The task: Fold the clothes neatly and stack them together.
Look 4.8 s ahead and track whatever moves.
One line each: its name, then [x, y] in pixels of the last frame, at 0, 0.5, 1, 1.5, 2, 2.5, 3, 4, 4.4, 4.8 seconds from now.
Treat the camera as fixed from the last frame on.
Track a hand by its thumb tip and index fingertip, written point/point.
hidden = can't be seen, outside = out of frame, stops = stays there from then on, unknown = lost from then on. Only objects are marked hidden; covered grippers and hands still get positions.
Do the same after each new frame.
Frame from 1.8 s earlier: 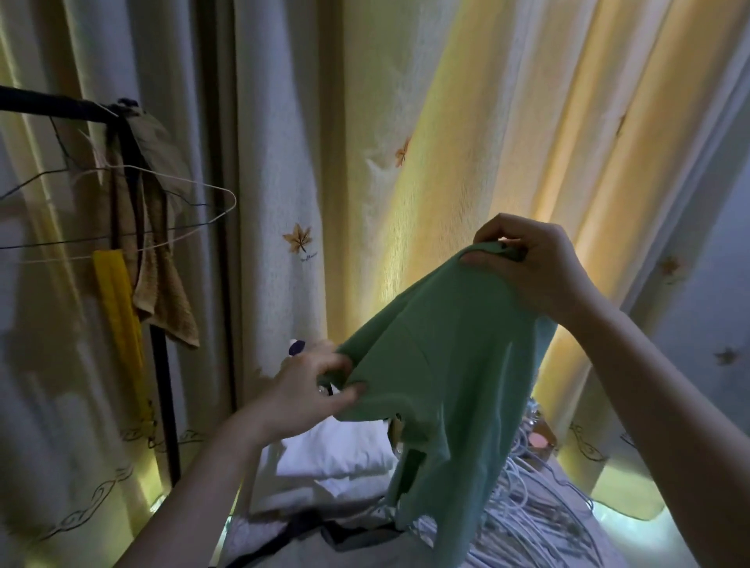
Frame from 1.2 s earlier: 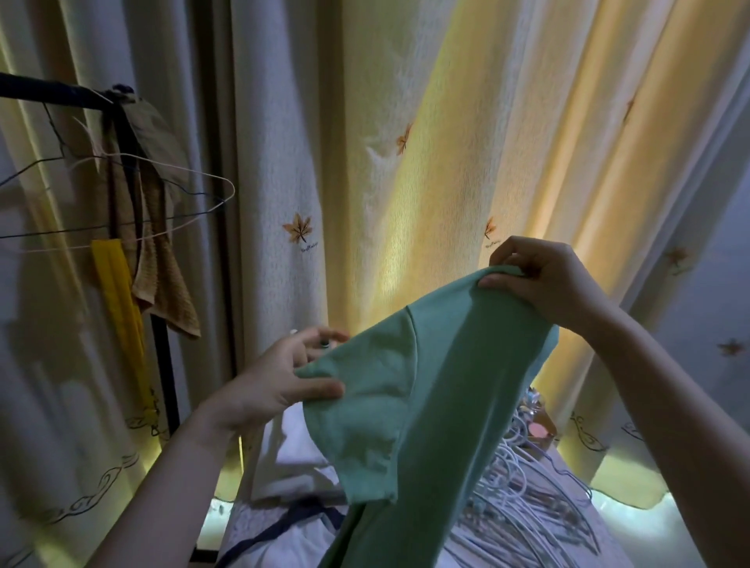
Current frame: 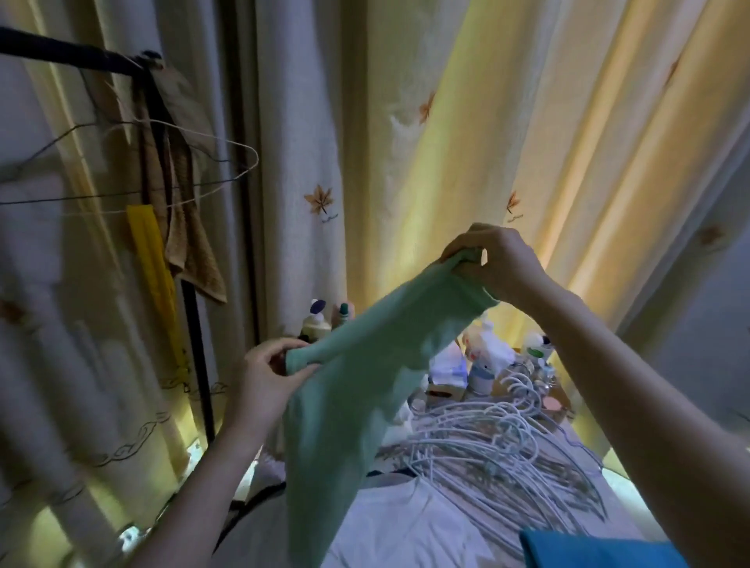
green T-shirt: [357, 386] [370, 433] [401, 531] [358, 532] [359, 525] [353, 375] [359, 370] stops
white sleeveless V-neck top: [387, 533] [387, 533] [387, 533] [387, 533] [387, 533] [387, 533] [387, 533] [392, 482] [399, 382] [372, 438]
left hand: [320, 368]/[312, 345] [374, 484]/[383, 442] outside [300, 498]/[299, 511] [300, 537]/[281, 534] [288, 401]/[289, 391] [299, 454]/[289, 451] [309, 506]/[299, 503] [309, 410]/[305, 409] [289, 396]/[276, 382]
right hand: [458, 261]/[442, 252] [506, 343]/[494, 332] [537, 504]/[523, 490] [360, 509]/[340, 472] [406, 544]/[410, 540] [403, 351]/[396, 335] [422, 413]/[419, 406] [445, 515]/[456, 519] [456, 425]/[455, 425] [450, 400]/[446, 397]

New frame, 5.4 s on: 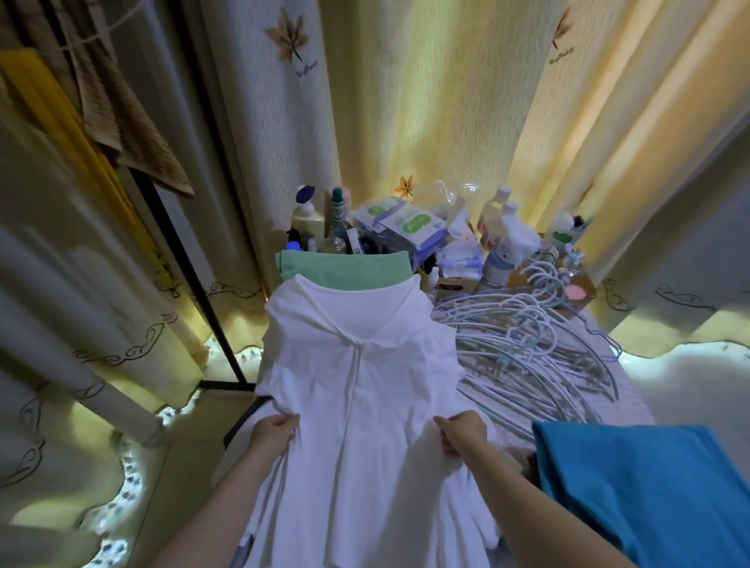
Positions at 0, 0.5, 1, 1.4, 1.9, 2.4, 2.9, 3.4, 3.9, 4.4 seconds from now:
white sleeveless V-neck top: [357, 422] [358, 418] [368, 416] [377, 289] [388, 268] [383, 310] [385, 367] [398, 348] [394, 356] [378, 544]
left hand: [296, 419]/[294, 435] [300, 424]/[292, 431] [272, 377]/[282, 377] [197, 239]/[212, 240] [160, 144]/[165, 148] [215, 256]/[210, 250] [362, 284]/[380, 296] [329, 362]/[333, 326] [337, 320]/[333, 306] [322, 549]/[315, 539]
right hand: [435, 419]/[442, 439] [444, 425]/[447, 433] [471, 377]/[469, 387] [564, 249]/[548, 251] [613, 179]/[600, 175] [565, 243]/[571, 245] [412, 278]/[402, 294] [421, 292]/[426, 283] [463, 302]/[472, 286] [453, 537]/[449, 535]

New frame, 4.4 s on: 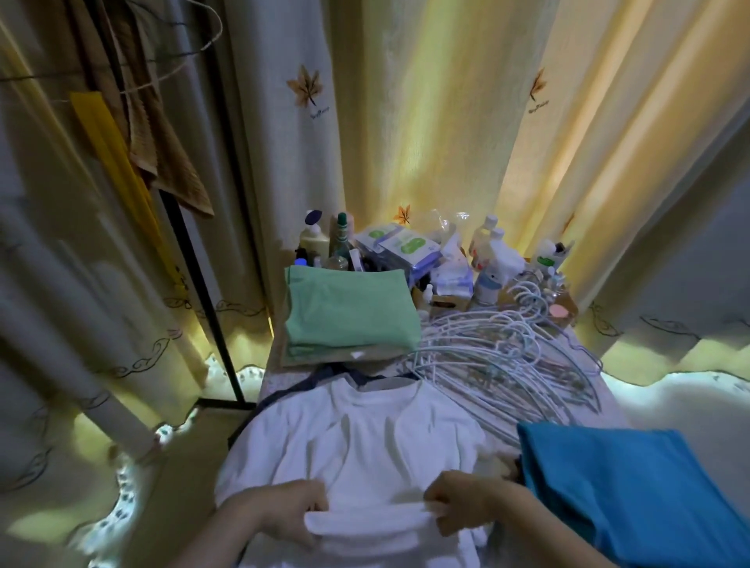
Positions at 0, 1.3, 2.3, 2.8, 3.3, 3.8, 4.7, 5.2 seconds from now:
white sleeveless V-neck top: [373, 529] [376, 469] [357, 294] [348, 302] stops
white crew-neck T-shirt: [357, 451] [357, 451] [357, 451] [377, 413] [375, 427] [390, 440] [381, 510] [370, 508]
left hand: [321, 533]/[314, 525] [331, 484]/[325, 500] [306, 320]/[298, 314] [322, 396]/[318, 383] [324, 411]/[317, 409] [325, 388]/[303, 400] [373, 401]/[387, 415] [371, 417]/[404, 400]
right hand: [442, 524]/[438, 523] [423, 481]/[447, 499] [412, 322]/[427, 312] [447, 397]/[439, 385] [430, 417]/[448, 418] [450, 404]/[476, 394] [378, 398]/[374, 412] [374, 405]/[374, 358]

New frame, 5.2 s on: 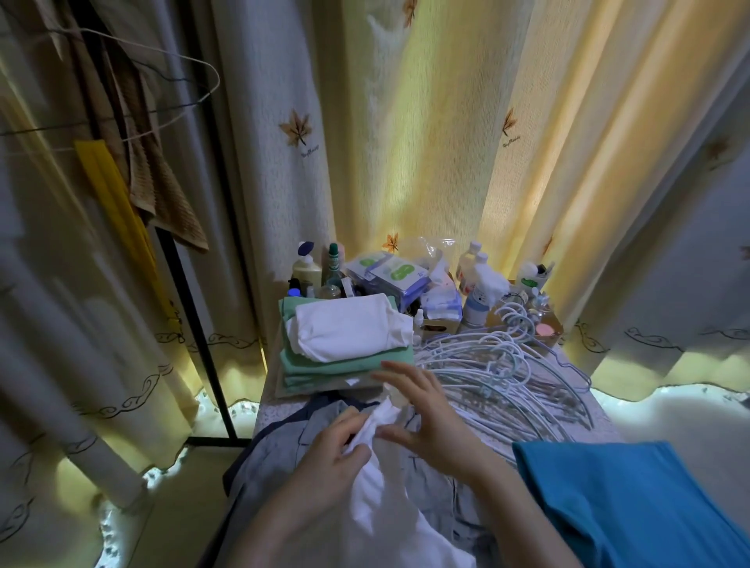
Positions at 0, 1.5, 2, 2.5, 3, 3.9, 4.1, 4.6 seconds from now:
white crew-neck T-shirt: [375, 509] [429, 122] [455, 130] [427, 141] [407, 234] [427, 226] [460, 261] [423, 263]
left hand: [369, 440]/[400, 421] [423, 215]/[421, 190] [331, 218]/[334, 253] [313, 190]/[280, 191] [365, 288]/[371, 264] [376, 338]/[383, 328] [425, 358]/[433, 349] [357, 297]/[357, 297]
right hand: [372, 428]/[370, 381] [466, 37]/[484, 36] [548, 32]/[556, 29] [570, 37]/[567, 59] [525, 57]/[522, 80] [500, 80]/[498, 104] [503, 73]/[504, 96] [529, 110]/[534, 135]

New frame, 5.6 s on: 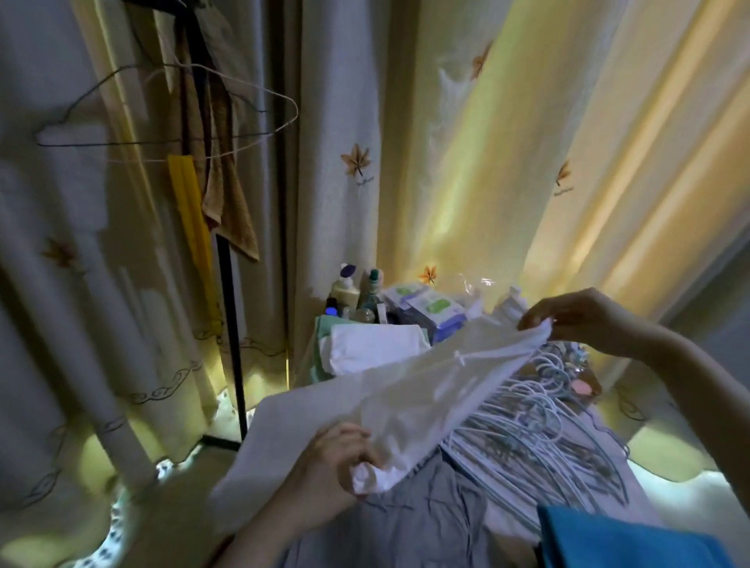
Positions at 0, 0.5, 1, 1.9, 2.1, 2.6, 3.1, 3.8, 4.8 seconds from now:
white crew-neck T-shirt: [381, 410] [399, 525] [366, 528] [334, 504] [319, 496] [310, 487] [445, 521] [649, 559] [649, 559]
gray collared shirt: [404, 527] [404, 527] [404, 527] [404, 527] [404, 527] [404, 527] [404, 527] [404, 527] [383, 516]
left hand: [367, 483]/[376, 471] outside [325, 478]/[306, 475] [350, 476]/[360, 495] [332, 464]/[329, 464] [285, 484]/[277, 462] [387, 486]/[386, 456] [525, 559]/[521, 550] [345, 462]/[345, 457]
right hand: [541, 340]/[524, 332] [545, 495]/[537, 494] [400, 463]/[382, 444] [366, 496]/[384, 468] [333, 478]/[336, 452] [313, 508]/[313, 517] [461, 495]/[438, 476] [622, 504]/[607, 497] [432, 490]/[447, 487]

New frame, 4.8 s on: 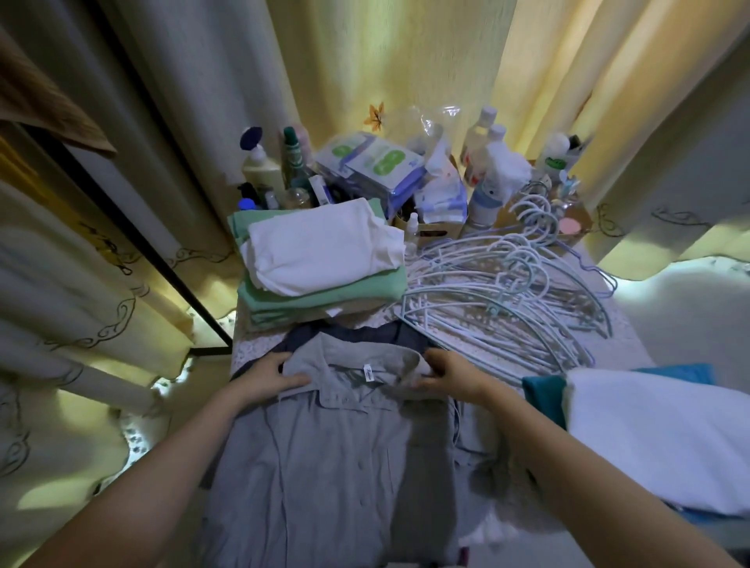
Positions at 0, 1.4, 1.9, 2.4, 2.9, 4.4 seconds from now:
gray collared shirt: [346, 463] hidden [238, 490] [328, 180] [286, 121] outside
left hand: [312, 377]/[311, 372] [343, 431]/[360, 399] [235, 362]/[198, 258] unknown
right hand: [411, 383]/[427, 376] [361, 410]/[384, 388] [263, 189]/[259, 150] unknown

